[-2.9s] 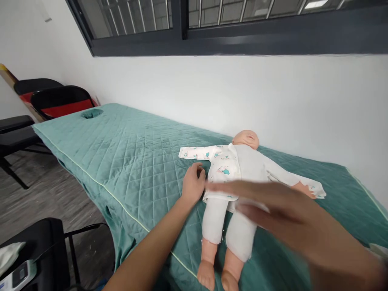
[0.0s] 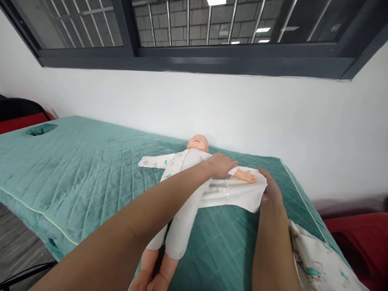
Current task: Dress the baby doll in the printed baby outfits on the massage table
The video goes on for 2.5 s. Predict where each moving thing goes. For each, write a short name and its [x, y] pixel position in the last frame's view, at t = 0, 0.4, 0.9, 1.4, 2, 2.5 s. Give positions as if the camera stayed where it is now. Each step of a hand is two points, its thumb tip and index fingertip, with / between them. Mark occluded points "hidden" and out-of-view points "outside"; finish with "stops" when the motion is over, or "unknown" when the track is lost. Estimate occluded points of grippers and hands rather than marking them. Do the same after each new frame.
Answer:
white printed baby shirt: [221, 191] [226, 189] [226, 190] [223, 188] [221, 187] [208, 181]
left hand: [230, 176]/[231, 169] [226, 175]/[229, 172] [224, 174]/[223, 173] [233, 178]/[222, 175] [226, 174]/[224, 174] [207, 163]/[206, 163]
right hand: [255, 167]/[247, 172] [266, 164]/[259, 168] [262, 158]/[255, 159] [259, 155]/[253, 163] [246, 151]/[236, 154] [207, 164]/[206, 154]

